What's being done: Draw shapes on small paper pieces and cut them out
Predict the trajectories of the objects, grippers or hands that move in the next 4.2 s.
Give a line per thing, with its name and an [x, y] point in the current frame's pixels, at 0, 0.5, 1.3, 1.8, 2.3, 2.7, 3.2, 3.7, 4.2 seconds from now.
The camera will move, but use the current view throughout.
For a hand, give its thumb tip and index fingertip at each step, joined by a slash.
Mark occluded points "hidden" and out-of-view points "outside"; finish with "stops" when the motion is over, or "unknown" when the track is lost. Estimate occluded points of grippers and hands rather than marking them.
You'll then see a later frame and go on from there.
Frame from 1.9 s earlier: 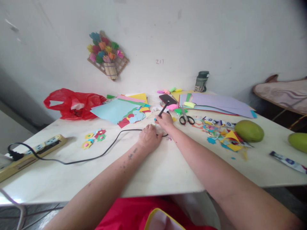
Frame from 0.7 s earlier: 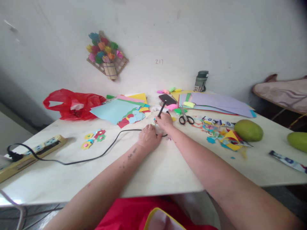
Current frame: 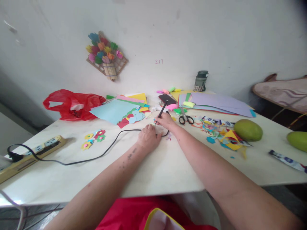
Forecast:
left hand: [161, 133]/[155, 131] [161, 133]/[155, 130] [161, 133]/[156, 131] [161, 133]/[155, 131] [151, 130]/[151, 126] [150, 131]/[148, 122] [150, 131]/[149, 122] [150, 131]/[150, 124] [150, 131]/[150, 125]

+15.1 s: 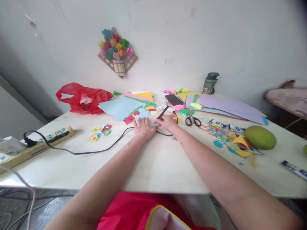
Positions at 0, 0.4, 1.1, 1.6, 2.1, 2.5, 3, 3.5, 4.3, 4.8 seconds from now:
right hand: [154, 120]/[155, 121] [154, 120]/[155, 121] [154, 120]/[155, 122] [155, 117]/[156, 120] [155, 118]/[156, 121] [154, 118]/[157, 122] [155, 118]/[157, 122] [155, 118]/[157, 120] [157, 115]/[157, 116] [163, 113]/[160, 111]

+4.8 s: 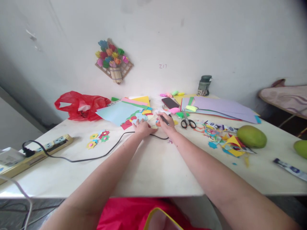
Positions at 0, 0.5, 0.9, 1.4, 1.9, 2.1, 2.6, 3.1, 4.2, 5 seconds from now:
black pen: [164, 119] [167, 118] [167, 119] [166, 120] [172, 109] [174, 104] [178, 113] hidden [174, 121] [175, 120]
small light blue paper piece: hidden [151, 118] [154, 119] stops
small pale yellow paper template: [153, 123] [147, 119] [149, 118] [146, 119] [147, 118] [148, 119] [147, 121] hidden hidden hidden
left hand: [157, 130]/[150, 130] [153, 119]/[149, 123] [153, 119]/[153, 122] [151, 120]/[149, 121] [151, 120]/[149, 118] [150, 119]/[150, 120] [149, 121]/[149, 123] [141, 119]/[141, 119] [135, 118]/[133, 118] [156, 124]/[151, 123]

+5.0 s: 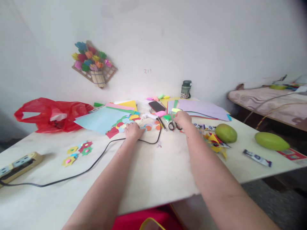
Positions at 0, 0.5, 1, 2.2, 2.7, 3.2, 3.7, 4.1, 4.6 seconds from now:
black-handled scissors: [174, 123] [174, 123] hidden [152, 117] [153, 123] [153, 126] stops
small light blue paper piece: [143, 127] [142, 122] [139, 122] [147, 124] [142, 122] [139, 122] [140, 122] [140, 123] [143, 125]
left hand: [144, 129]/[139, 129] [142, 123]/[140, 122] [141, 121]/[138, 122] [150, 126]/[147, 126] [144, 122]/[143, 123] [143, 122]/[141, 123] [143, 123]/[142, 124] [143, 123]/[142, 123] [146, 127]/[144, 127]
right hand: [176, 119]/[175, 117] [172, 125]/[174, 121] unknown

